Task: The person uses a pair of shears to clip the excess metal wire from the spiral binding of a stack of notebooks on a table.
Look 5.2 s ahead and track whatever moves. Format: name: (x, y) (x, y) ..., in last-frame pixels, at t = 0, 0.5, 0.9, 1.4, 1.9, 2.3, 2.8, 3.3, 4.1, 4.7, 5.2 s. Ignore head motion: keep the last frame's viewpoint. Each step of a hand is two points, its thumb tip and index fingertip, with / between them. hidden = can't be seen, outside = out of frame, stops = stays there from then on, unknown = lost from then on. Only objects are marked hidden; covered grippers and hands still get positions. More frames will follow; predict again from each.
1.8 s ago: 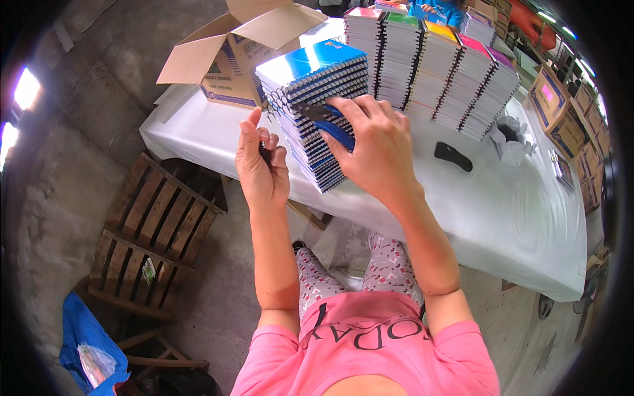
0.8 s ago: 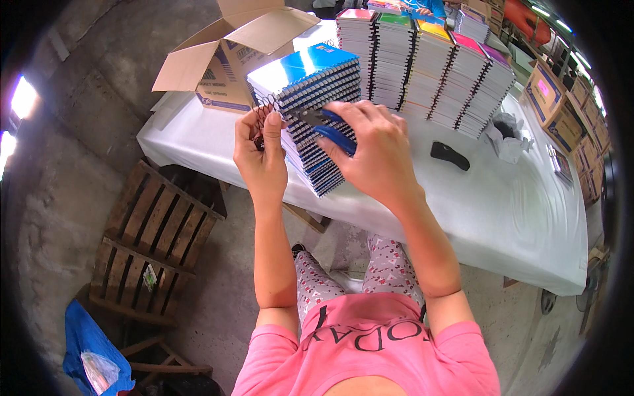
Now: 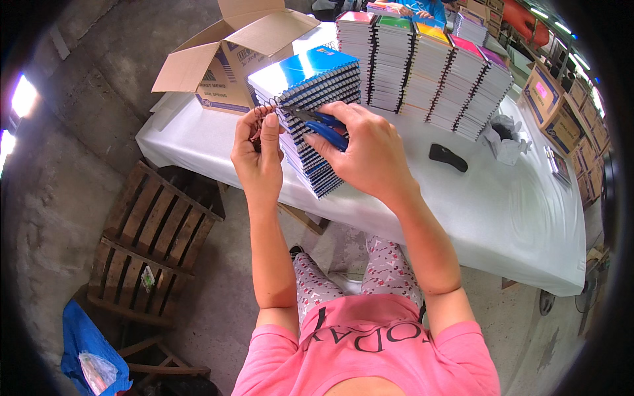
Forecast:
blue-handled wire cutters: (319, 122) (322, 124) (318, 123) (324, 116) (321, 114) (320, 116) (336, 116) (500, 222) (499, 226) (503, 214) (487, 198)
bunch of dark wire clippings: (258, 136) (265, 139) (272, 146) (245, 154) (258, 128) (255, 129) (226, 127) (459, 171) hidden hidden hidden
left hand: (271, 115)/(271, 109) (281, 117)/(268, 116) (283, 121)/(268, 121) (235, 134)/(241, 123) (288, 110)/(280, 93) (286, 113)/(281, 93) (239, 107)/(245, 88) (469, 152)/(475, 151) (514, 120)/(512, 117) (514, 108)/(514, 106) (419, 95)/(427, 84)
right hand: (316, 138)/(328, 112) (311, 139)/(324, 116) (313, 139)/(324, 109) (321, 134)/(329, 98) (321, 132)/(328, 96) (316, 133)/(327, 102) (325, 140)/(330, 101) (492, 225)/(503, 217) (492, 233)/(507, 223) (496, 220)/(509, 215) (478, 202)/(495, 192)

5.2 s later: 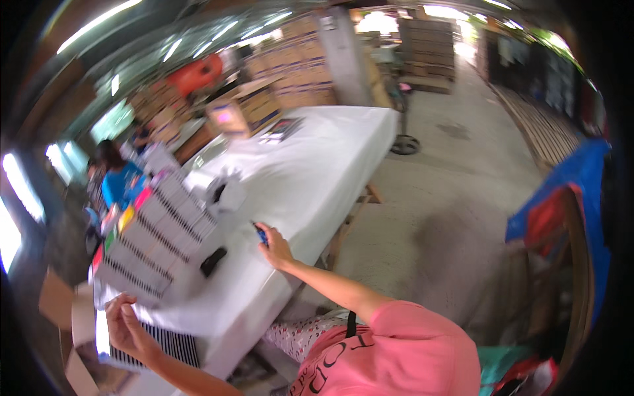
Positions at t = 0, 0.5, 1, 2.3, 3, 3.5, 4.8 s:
blue-handled wire cutters: (262, 235) (227, 353) (226, 362) (224, 364) (217, 357) (219, 362) (218, 364)
left hand: (122, 306)/(122, 294) (207, 388)/(208, 382) (210, 372)/(216, 368) stops
right hand: (262, 244)/(260, 225) (237, 355)/(217, 350) (238, 365)/(219, 358) (233, 368)/(216, 359) (230, 360)/(212, 359) (230, 362)/(213, 360) (228, 366)/(211, 360)

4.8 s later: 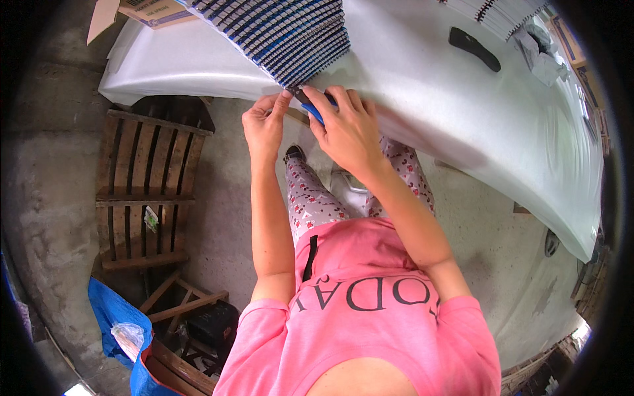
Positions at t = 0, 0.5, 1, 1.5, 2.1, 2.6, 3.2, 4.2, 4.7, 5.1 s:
blue-handled wire cutters: (309, 105) (314, 105) (308, 103) (312, 102) (308, 96) (306, 96) (309, 101) (304, 111) (303, 92) (305, 97)
right hand: (315, 119)/(310, 92) (316, 116)/(315, 89) (312, 115)/(309, 90) (316, 115)/(312, 86) (316, 113)/(305, 82) (314, 112)/(304, 86) (311, 113)/(308, 82) (294, 114)/(292, 108) (307, 106)/(302, 74) (296, 104)/(294, 88)

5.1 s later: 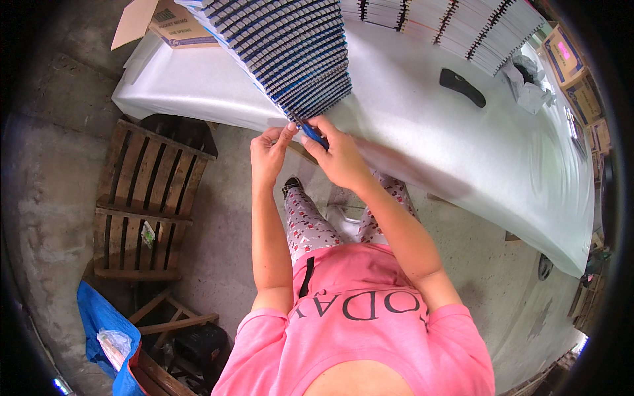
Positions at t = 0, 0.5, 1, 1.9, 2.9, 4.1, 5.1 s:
blue-handled wire cutters: (311, 133) (309, 131) (308, 131) (304, 122) (305, 133) (302, 124) (300, 117)
left hand: (291, 125)/(293, 135) (292, 125)/(293, 132) (291, 125)/(293, 133) (293, 125)/(293, 133) (289, 127)/(291, 133) (292, 127)/(292, 134) (160, 22)/outside
right hand: (303, 138)/(302, 124) (307, 140)/(309, 111) (299, 136)/(299, 120) (305, 136)/(302, 107) (295, 138)/(299, 118) (300, 133)/(298, 106) (304, 134)/(295, 100)

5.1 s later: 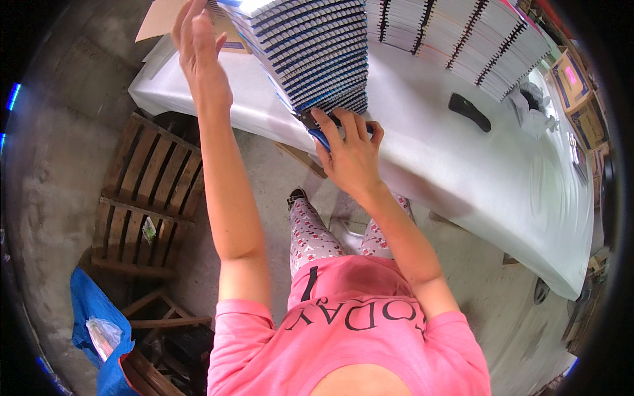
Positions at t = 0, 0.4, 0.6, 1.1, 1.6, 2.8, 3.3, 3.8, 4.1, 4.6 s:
blue-handled wire cutters: (319, 130) (321, 126) (321, 127) (327, 132) (323, 118) (317, 124) (323, 125) (316, 118) (317, 124) (317, 112)
left hand: (203, 21)/outside outside outside outside outside (230, 1)/outside (231, 2)/outside (230, 2)/outside outside outside
right hand: (320, 146)/(316, 113) (324, 141)/(320, 108) (323, 143)/(319, 114) (325, 143)/(327, 113) (330, 131)/(323, 102) (320, 135)/(321, 104) (320, 139)/(322, 112) (318, 132)/(321, 105) (310, 135)/(313, 121) (319, 129)/(320, 96)

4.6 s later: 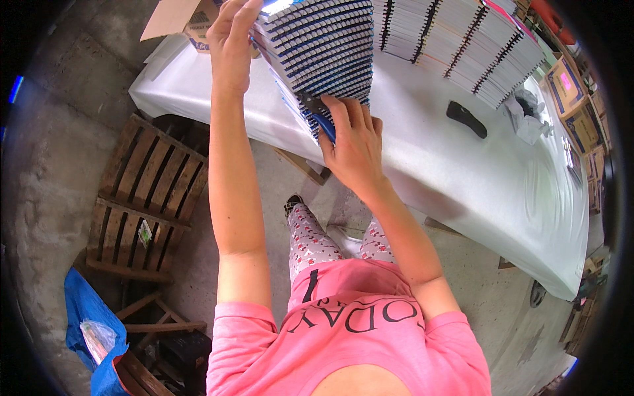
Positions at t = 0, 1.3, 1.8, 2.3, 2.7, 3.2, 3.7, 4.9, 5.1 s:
blue-handled wire cutters: (322, 117) (321, 114) (324, 111) (325, 111) (328, 107) (321, 104) (325, 96) (314, 95) (319, 100)
left hand: outside (251, 1)/outside (250, 3)/outside (248, 4)/outside (256, 6)/outside (252, 5)/outside (256, 7)/outside stops
right hand: (324, 133)/(326, 102) (319, 129)/(325, 100) (322, 126)/(331, 91) (314, 123)/(321, 100) (324, 122)/(334, 89) (317, 120)/(322, 91) (323, 114)/(332, 80) (319, 107)/(323, 81) (313, 107)/(318, 89)

